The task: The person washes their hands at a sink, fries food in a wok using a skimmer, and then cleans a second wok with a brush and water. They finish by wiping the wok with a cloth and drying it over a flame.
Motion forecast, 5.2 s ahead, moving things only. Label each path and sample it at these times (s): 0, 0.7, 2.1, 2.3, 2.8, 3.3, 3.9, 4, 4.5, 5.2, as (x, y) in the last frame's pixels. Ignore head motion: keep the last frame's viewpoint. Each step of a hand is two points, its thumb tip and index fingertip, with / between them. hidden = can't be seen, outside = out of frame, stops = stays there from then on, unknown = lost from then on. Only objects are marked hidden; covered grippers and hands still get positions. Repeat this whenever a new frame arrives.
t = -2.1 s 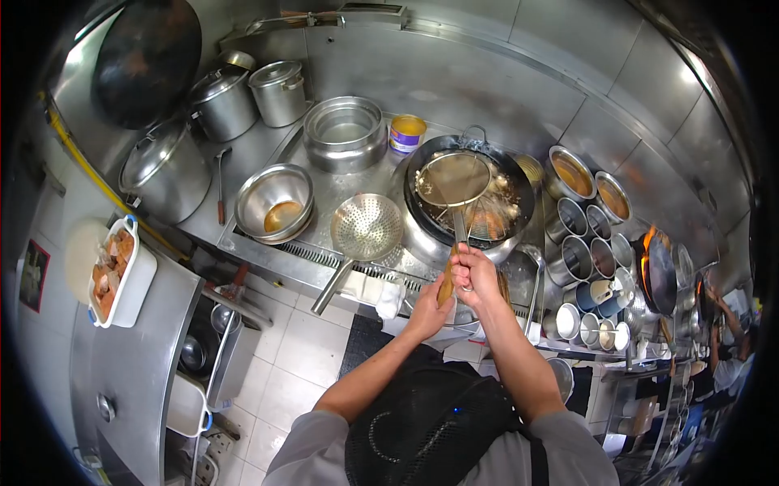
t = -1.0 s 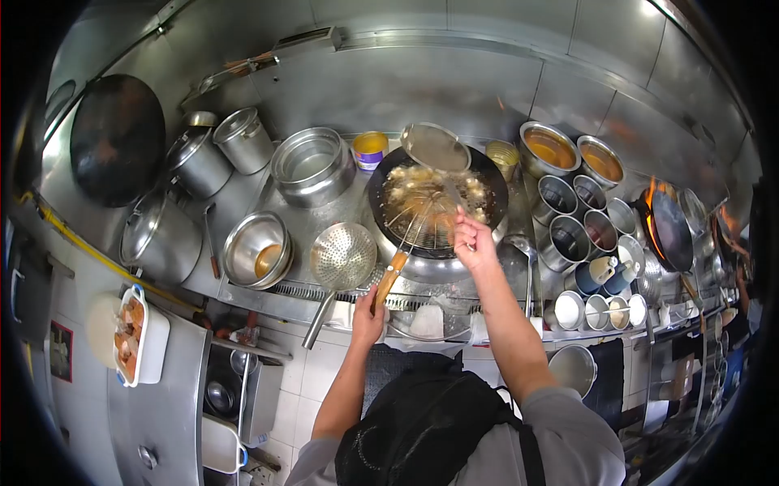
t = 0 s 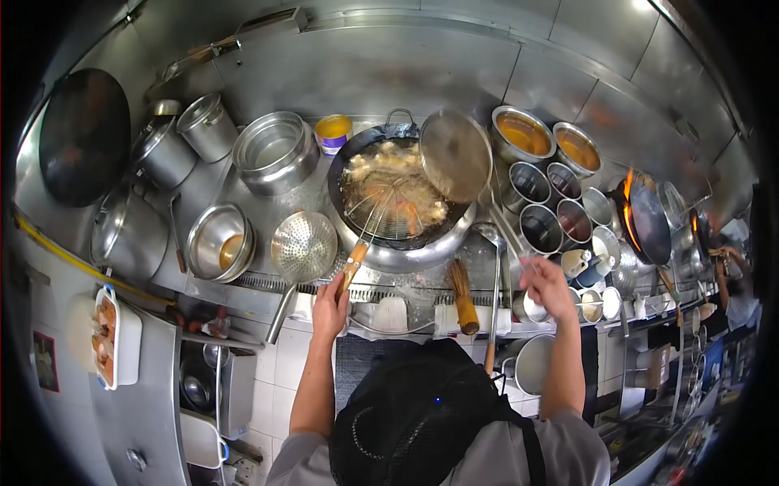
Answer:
fine mesh skimmer with metal handle: (458, 159) (368, 162) (432, 179) (421, 166) (445, 158) (400, 132) (381, 143) (378, 136) (431, 137) (402, 139)
left hand: (346, 290)/(340, 271) (336, 310)/(323, 289) (344, 305)/(337, 284) (346, 306)/(339, 286) (339, 320)/(332, 302) (343, 319)/(336, 302) (335, 323)/(329, 303) (334, 320)/(328, 300) (330, 322)/(324, 302) (322, 315)/(317, 297)
right hand: (529, 272)/(521, 258) (462, 254)/(454, 239) (492, 296)/(487, 281) (478, 275)/(475, 259) (469, 247)/(467, 233) (451, 229)/(447, 214) (441, 239)/(438, 220) (435, 238)/(432, 220) (460, 257)/(460, 241) (432, 231)/(431, 216)

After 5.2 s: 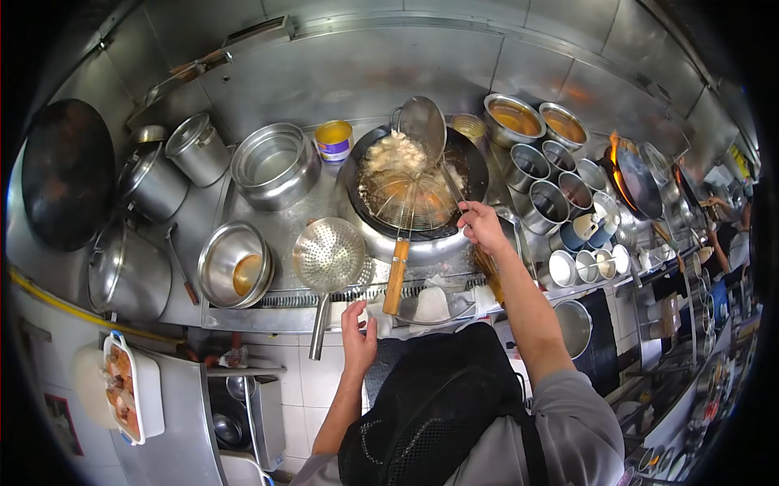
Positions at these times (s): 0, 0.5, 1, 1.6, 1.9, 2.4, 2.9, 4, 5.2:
fine mesh skimmer with metal handle: (424, 132) (386, 143) (393, 144) (471, 149) (438, 133) (391, 137) (417, 129) (394, 143) (463, 147)
left hand: (372, 317)/(364, 300) (365, 319)/(357, 303) (359, 329)/(351, 314) (393, 306)/(385, 286) (390, 314)/(381, 294) (391, 315)/(381, 297) (391, 318)/(382, 300) (389, 321)/(380, 303) (400, 306)/(394, 286)
right hand: (465, 215)/(459, 202) (469, 218)/(460, 204) (474, 219)/(467, 206) (489, 244)/(487, 229) (461, 219)/(457, 207) (461, 220)/(454, 205) (481, 222)/(476, 208) (478, 216)/(469, 204) (497, 244)/(494, 228)

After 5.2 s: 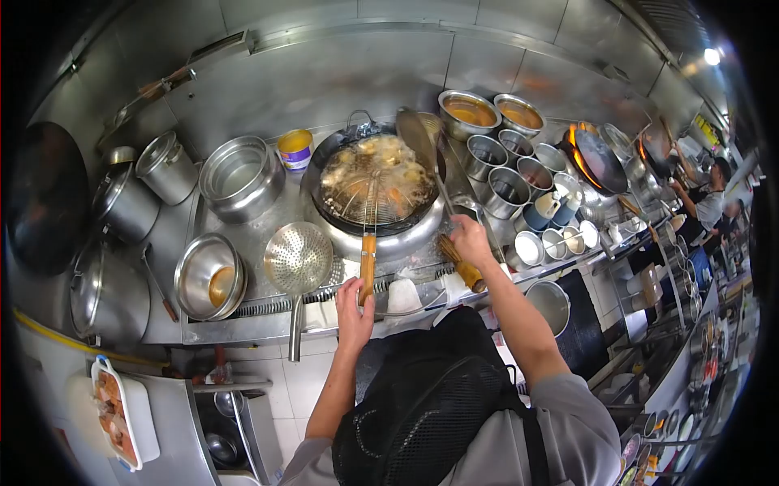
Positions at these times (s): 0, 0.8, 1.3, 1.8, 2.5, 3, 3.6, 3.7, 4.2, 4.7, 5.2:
fine mesh skimmer with metal handle: (417, 141) (427, 109) (325, 164) (216, 263) (207, 277) (207, 277) (207, 277) (207, 277) (207, 277) hidden hidden
long steel ladle with wooden grip: hidden hidden hidden hidden hidden (639, 210) (639, 210) (639, 210) (639, 204) (634, 175) (636, 160)
left hand: (369, 297)/(361, 278) (348, 303)/(338, 287) (336, 306)/(326, 289) (330, 380)/(314, 370) (393, 339)/(394, 322) (578, 400)/(584, 393) (609, 327)/(607, 327) (619, 305)/(617, 303) (655, 250)/(654, 246) (644, 212)/(639, 210) (635, 194)/(631, 193)
right hand: (458, 228)/(454, 214) (479, 220)/(475, 206) (409, 252)/(399, 245) (280, 308)/(276, 305) (437, 374)/(435, 362) (544, 404)/(544, 397) (650, 308)/(649, 303) (654, 290)/(653, 284) (654, 237)/(656, 228) (650, 194)/(649, 190) (652, 163)/(652, 166)

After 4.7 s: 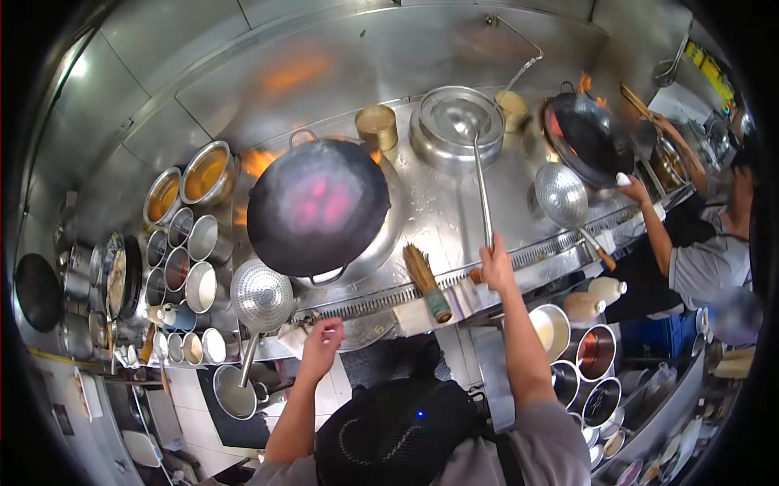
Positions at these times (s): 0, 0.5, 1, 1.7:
long steel ladle with wooden grip: (482, 188) (478, 155) (426, 198) (463, 137)
left hand: (342, 329)/(341, 320) (319, 289)/(317, 283) (351, 199)/(346, 199) (318, 222)/(298, 207)
right hand: (484, 246)/(493, 231) (487, 168)/(487, 176) (452, 241)/(450, 235) (481, 187)/(486, 167)

